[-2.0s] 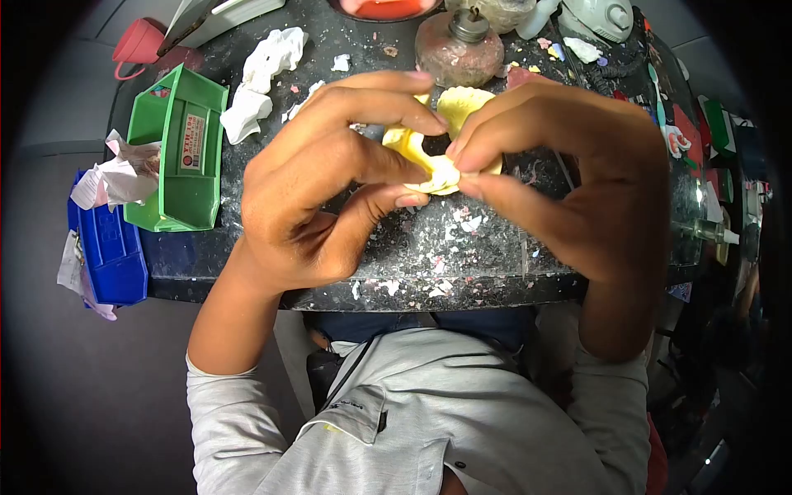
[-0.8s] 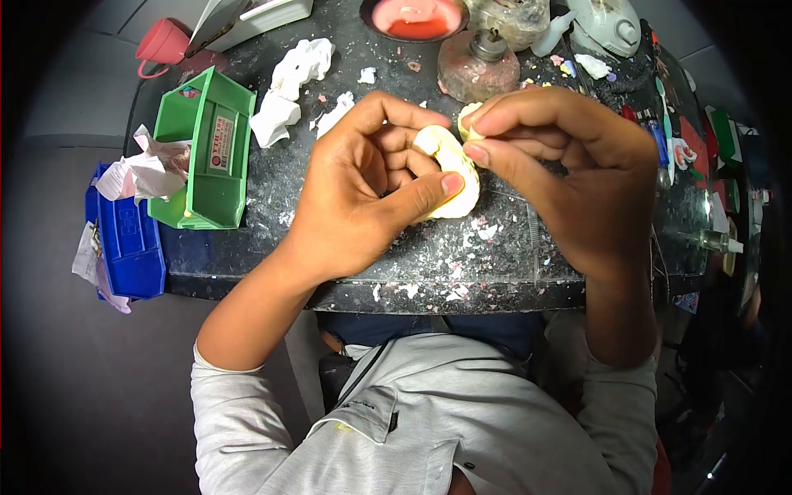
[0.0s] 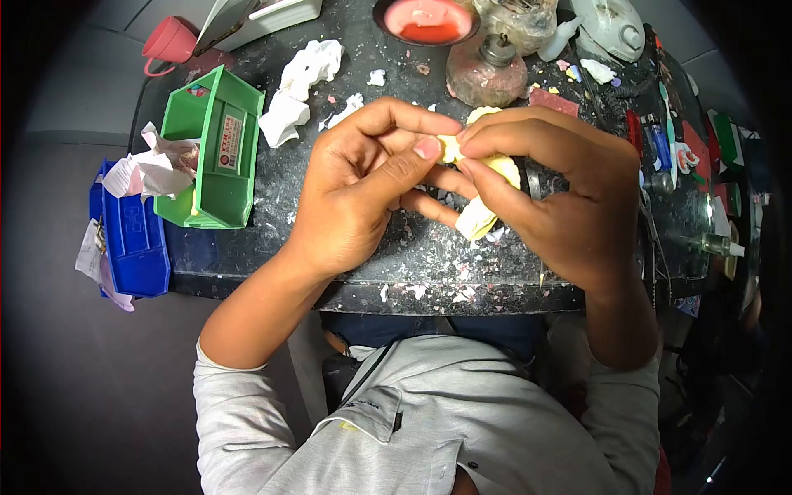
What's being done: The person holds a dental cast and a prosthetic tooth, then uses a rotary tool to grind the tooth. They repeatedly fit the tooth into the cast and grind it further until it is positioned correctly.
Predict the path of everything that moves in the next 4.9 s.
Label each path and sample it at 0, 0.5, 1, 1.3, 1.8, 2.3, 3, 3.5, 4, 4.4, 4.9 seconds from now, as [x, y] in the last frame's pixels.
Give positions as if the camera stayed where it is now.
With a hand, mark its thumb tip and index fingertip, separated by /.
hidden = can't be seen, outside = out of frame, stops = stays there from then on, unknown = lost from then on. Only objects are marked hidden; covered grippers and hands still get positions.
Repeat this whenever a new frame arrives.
yellow horseshoe-shaped dental cast: [493, 181] [495, 179] [497, 176] [471, 201] [464, 211] stops
dark grey rotary tool handpiece: hidden hidden hidden hidden outside outside [648, 58] [659, 72] [672, 97] [676, 99] [670, 93]
left hand: [431, 137]/[454, 123] [438, 146]/[457, 127] [439, 146]/[455, 128] [433, 175]/[439, 165] [444, 160]/[445, 147] [442, 155]/[449, 137] [453, 155]/[461, 135] [451, 152]/[460, 135] [451, 150]/[454, 126] [446, 146]/[454, 127] [446, 147]/[452, 124]
right hand: [479, 162]/[481, 149] [479, 167]/[478, 146] [480, 169]/[477, 148] [501, 149]/[507, 127] [562, 72]/[571, 47] outside/[580, 13] [625, 12]/[617, 30] [633, 18]/[620, 43] [642, 30]/[622, 59] [652, 35]/[629, 58] [646, 31]/[624, 58]

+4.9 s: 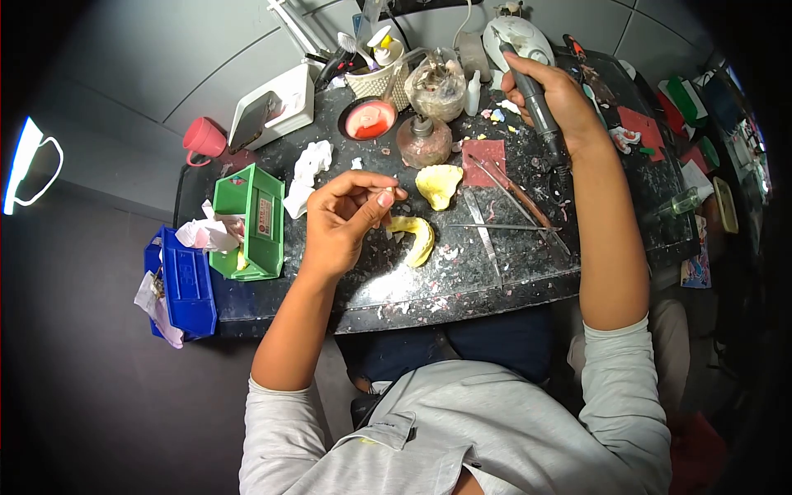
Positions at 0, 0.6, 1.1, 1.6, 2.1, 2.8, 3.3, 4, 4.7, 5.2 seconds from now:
dark grey rotary tool handpiece: [531, 95] [574, 74] [561, 67] [560, 90] [416, 171] [410, 188] stops
right hand: [505, 58]/[504, 89] [552, 51]/[551, 58] [529, 52]/[543, 62] [557, 32]/[550, 36] [404, 182]/[416, 170] [387, 202]/[430, 193] [389, 204]/[427, 193] [385, 203]/[425, 194] stops

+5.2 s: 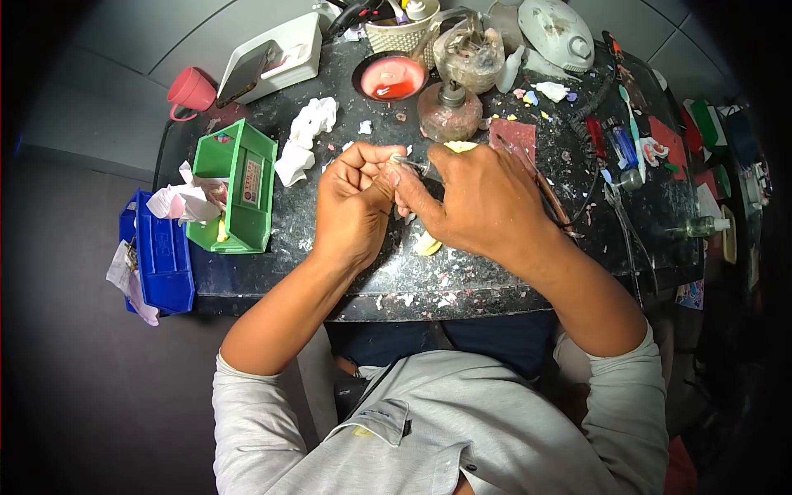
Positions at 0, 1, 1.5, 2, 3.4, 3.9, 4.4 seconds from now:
right hand: [396, 180]/[446, 179] [399, 181]/[448, 184] [399, 181]/[447, 181] [399, 182]/[447, 182] [397, 181]/[446, 186] [400, 178]/[451, 183] [393, 185]/[431, 167]

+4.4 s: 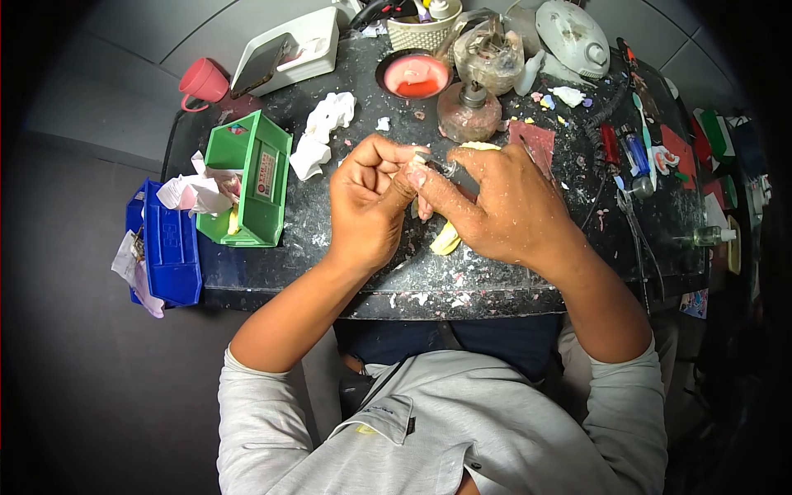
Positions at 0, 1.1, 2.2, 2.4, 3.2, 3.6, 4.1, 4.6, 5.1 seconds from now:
dark grey rotary tool handpiece: [464, 179] [466, 182] [465, 185] [465, 184] [467, 186] [467, 179] [466, 181] [470, 181] [494, 160]
left hand: [414, 164]/[418, 152] [420, 168]/[421, 160] [416, 181]/[404, 159] [416, 168]/[412, 154] [421, 173]/[419, 159] [414, 169]/[414, 154] unknown
right hand: [415, 183]/[450, 167] [421, 182]/[469, 198] [414, 183]/[456, 197] [416, 184]/[458, 197] [418, 191]/[467, 205] [418, 184]/[468, 195] [418, 186]/[465, 197] [419, 190]/[465, 201] [453, 162]/[458, 136]

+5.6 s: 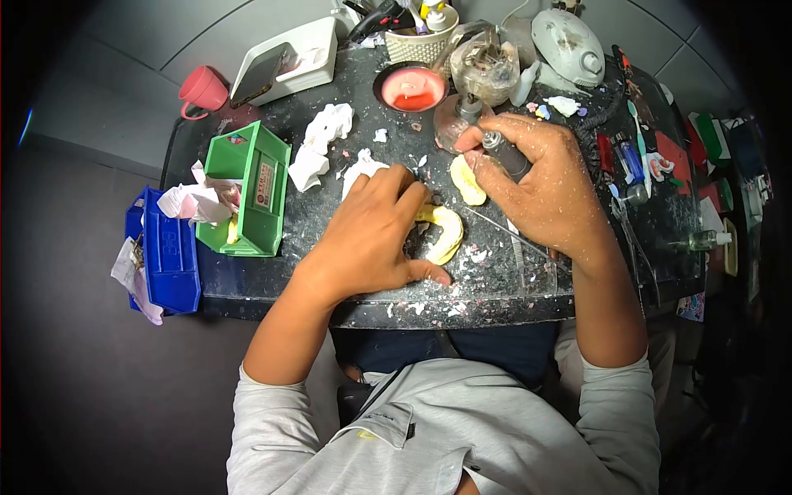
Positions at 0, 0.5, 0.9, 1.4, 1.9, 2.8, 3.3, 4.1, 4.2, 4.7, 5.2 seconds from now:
yellow horseshoe-shaped dental cast: [448, 229] [446, 203] [448, 201] [449, 203] [442, 205] [448, 235] [457, 225] [452, 229] [453, 226] [448, 220] [448, 221]
small white prosthetic tooth: [426, 175] [430, 177] [431, 177] [431, 178] hidden hidden [435, 200] [436, 202] [435, 199] stops
dark grey rotary tool handpiece: [510, 157] [485, 178] [486, 178] [494, 177] [492, 173] [486, 214] [493, 183] [485, 181] [486, 180] [486, 178] [479, 178]
left hand: [441, 277]/[423, 199] [461, 250]/[425, 163] [459, 258]/[421, 163] [458, 264]/[422, 159] [461, 255]/[424, 167] [449, 250]/[437, 203] [465, 278]/[432, 193] [465, 272]/[432, 182] [463, 268]/[429, 180] [458, 270]/[426, 181] [465, 263]/[429, 198]
right hand: [475, 160]/[470, 142] [442, 189]/[443, 162] [442, 191]/[442, 161] [443, 184]/[450, 168] [443, 185]/[447, 178] [450, 226]/[441, 210] [454, 197]/[456, 189] [451, 207]/[457, 195] [451, 203]/[457, 192] [444, 188]/[476, 198] [440, 197]/[455, 210]

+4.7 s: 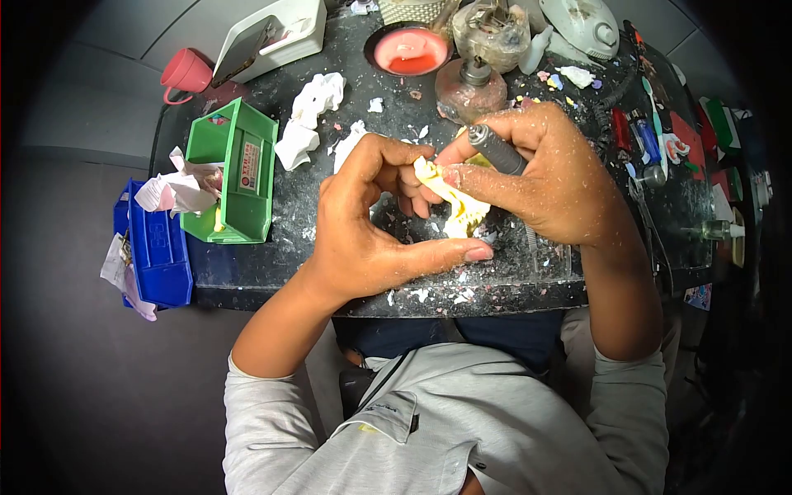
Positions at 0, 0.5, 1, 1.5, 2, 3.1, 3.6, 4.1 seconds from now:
yellow horseshoe-shaped dental cast: [455, 200] [456, 203] [458, 204] [456, 217] [443, 202] [444, 182] [436, 172] [435, 174]
small white prosthetic tooth: [440, 173] [440, 171] [441, 170] [437, 176] hidden hidden [556, 111] [525, 116]
dark grey rotary tool handpiece: [499, 151] [490, 151] [502, 158] [516, 188] [534, 198] [538, 256] [642, 139] [627, 133]
left hand: [466, 257]/[428, 155] [475, 251]/[432, 174] [472, 268]/[428, 156] [466, 282]/[403, 154] [467, 250]/[413, 158] [459, 218]/[414, 155] [463, 236]/[377, 159] [465, 244]/[377, 155]
right hand: [450, 162]/[487, 174] [445, 173]/[463, 188] [457, 182]/[455, 174] [463, 182]/[454, 158] [465, 189]/[456, 164] [466, 203]/[459, 184] [570, 124]/[537, 97] [542, 139]/[545, 109]

